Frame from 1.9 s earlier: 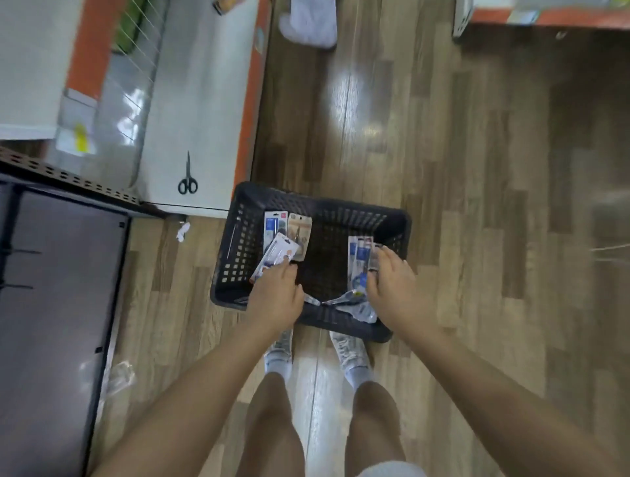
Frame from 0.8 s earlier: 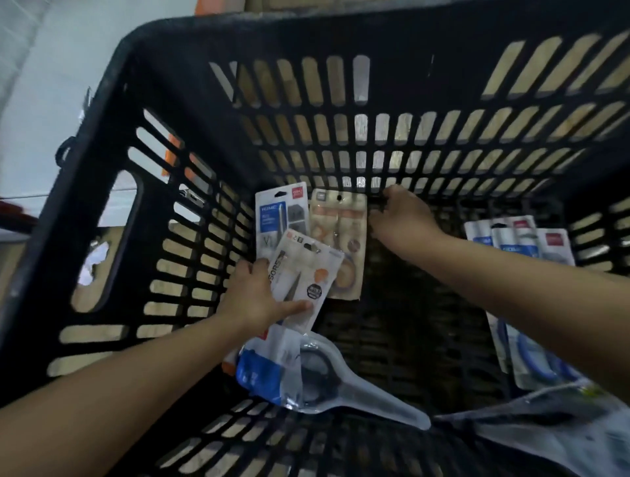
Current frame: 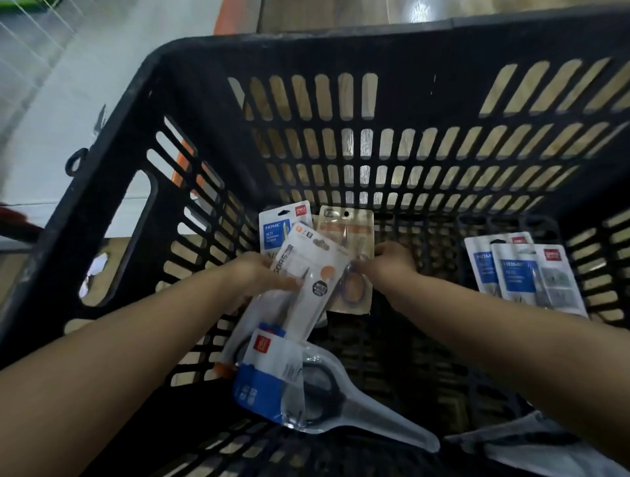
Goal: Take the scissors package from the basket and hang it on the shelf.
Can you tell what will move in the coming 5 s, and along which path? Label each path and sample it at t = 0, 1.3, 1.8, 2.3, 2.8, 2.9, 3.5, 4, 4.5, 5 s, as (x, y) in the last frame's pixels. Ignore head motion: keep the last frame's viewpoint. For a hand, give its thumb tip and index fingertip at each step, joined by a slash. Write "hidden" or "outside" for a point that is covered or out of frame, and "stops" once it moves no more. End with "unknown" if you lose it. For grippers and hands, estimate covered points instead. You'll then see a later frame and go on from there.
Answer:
white and orange pack of black scissors: (290, 295) (258, 214) hidden hidden hidden hidden hidden hidden hidden hidden
beige pack of blue and orange scissors: (348, 258) (429, 273) hidden hidden hidden hidden hidden hidden hidden hidden
left hand: (303, 286)/(292, 279) (229, 174)/(231, 181) unknown
right hand: (349, 260)/(356, 260) (451, 259)/(441, 258) unknown

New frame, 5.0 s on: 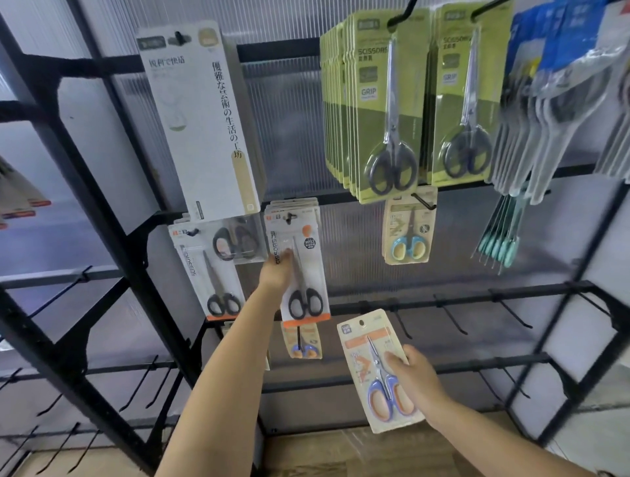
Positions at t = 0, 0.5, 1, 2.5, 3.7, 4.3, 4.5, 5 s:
beige pack of blue and orange scissors: (379, 371) (345, 358) (303, 433) (293, 349) (333, 396) hidden hidden hidden
left hand: (286, 249)/(277, 253) (306, 343)/(307, 353) (291, 429)/(291, 441) (283, 357)/(285, 338) (586, 423)/(563, 370) outside unknown
right hand: (384, 353)/(384, 359) (356, 337)/(354, 343) (316, 371)/(317, 368) (311, 336)/(305, 328) outside unknown

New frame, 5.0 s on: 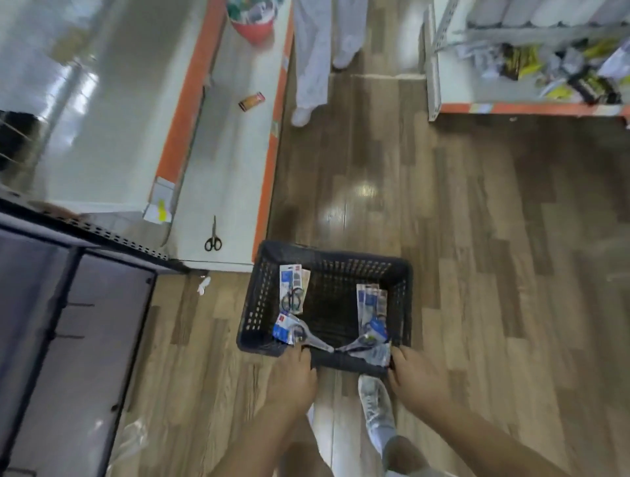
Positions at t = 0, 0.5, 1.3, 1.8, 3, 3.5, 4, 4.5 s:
scissors pouch with blue and white header: (297, 332) (297, 332) (296, 333) (293, 334) (315, 306) (323, 284) (308, 290) outside
blue-topped scissors pouch with yellow sticker: hidden hidden hidden hidden (302, 292) (287, 289) (250, 307) hidden
left hand: (313, 361)/(310, 343) (270, 339)/(267, 333) (283, 330)/(279, 327) (283, 333)/(279, 332) (306, 297)/(315, 300) (286, 287)/(290, 286) (247, 303)/(252, 301) unknown
right hand: (388, 365)/(385, 353) (343, 338)/(345, 331) (303, 327)/(306, 319) (295, 334)/(299, 322) (315, 304)/(315, 304) (320, 284)/(321, 279) (304, 286)/(303, 282) outside

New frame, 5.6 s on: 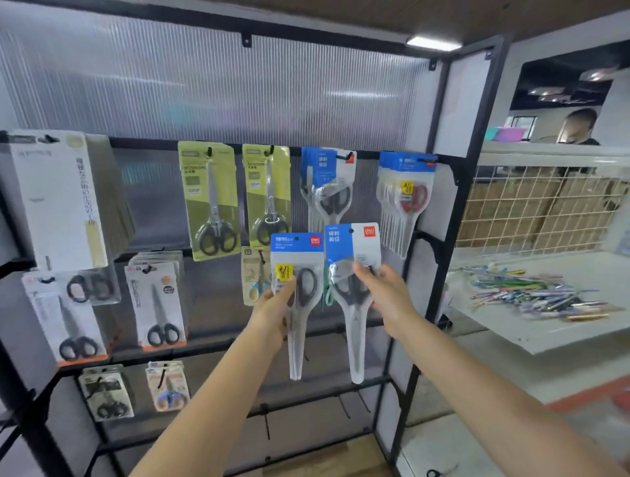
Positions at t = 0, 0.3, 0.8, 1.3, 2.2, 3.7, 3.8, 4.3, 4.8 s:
scissors pouch with blue and white header: (353, 285) (354, 221) (348, 205) (353, 203) (338, 197) hidden hidden hidden hidden
blue-topped scissors pouch with yellow sticker: (297, 290) (297, 256) (296, 249) (302, 255) (299, 263) (350, 202) (348, 205) (338, 198) (335, 200)
left hand: (296, 277)/(294, 283) (294, 247)/(296, 251) (294, 240)/(295, 243) (300, 247)/(300, 249) (297, 254)/(299, 255) (338, 207)/(336, 206) (336, 209)/(334, 210) (328, 203)/(321, 208) (316, 200)/(304, 194)
right hand: (354, 262)/(355, 266) (357, 203)/(357, 202) (351, 184)/(350, 189) (358, 164)/(357, 186) (349, 164)/(347, 185) (356, 153)/(356, 150) (354, 156)/(354, 155) (349, 167)/(349, 149) (354, 187)/(360, 158)

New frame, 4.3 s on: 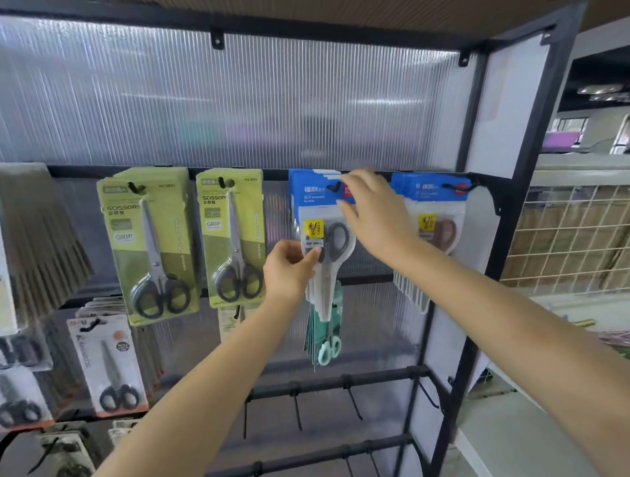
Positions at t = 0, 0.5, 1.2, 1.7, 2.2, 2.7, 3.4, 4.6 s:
left hand: (316, 245)/(305, 253) (297, 244)/(281, 235) outside unknown
right hand: (342, 199)/(344, 174) (345, 230)/(355, 188) outside unknown

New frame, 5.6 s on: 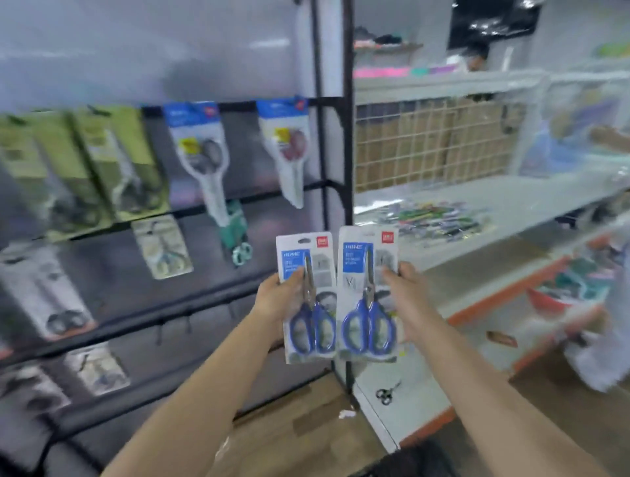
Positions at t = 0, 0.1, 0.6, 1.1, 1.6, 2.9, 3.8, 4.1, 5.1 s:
white pack of blue-handled scissors: (368, 292) (328, 319) (210, 464) (119, 407) (142, 395) (137, 344) (137, 344) (137, 344) hidden
white pack of blue-handled scissors: (308, 297) (268, 324) outside (60, 439) (90, 446) (126, 420) (159, 380) (162, 376) (154, 351)
left hand: (302, 273)/(308, 279) (262, 297)/(267, 306) (126, 443)/(133, 454) (61, 404)/(69, 409) (90, 420)/(92, 427) (125, 397)/(129, 402) (152, 397)/(148, 401) (153, 392)/(151, 392) (146, 392)/(143, 374)
right hand: (381, 269)/(375, 267) (344, 290)/(339, 285) (233, 413)/(230, 424) (148, 364)/(148, 375) (163, 367)/(162, 377) (164, 356)/(167, 340) (161, 339)/(162, 338) (165, 335)/(168, 335) (186, 379)/(180, 351)

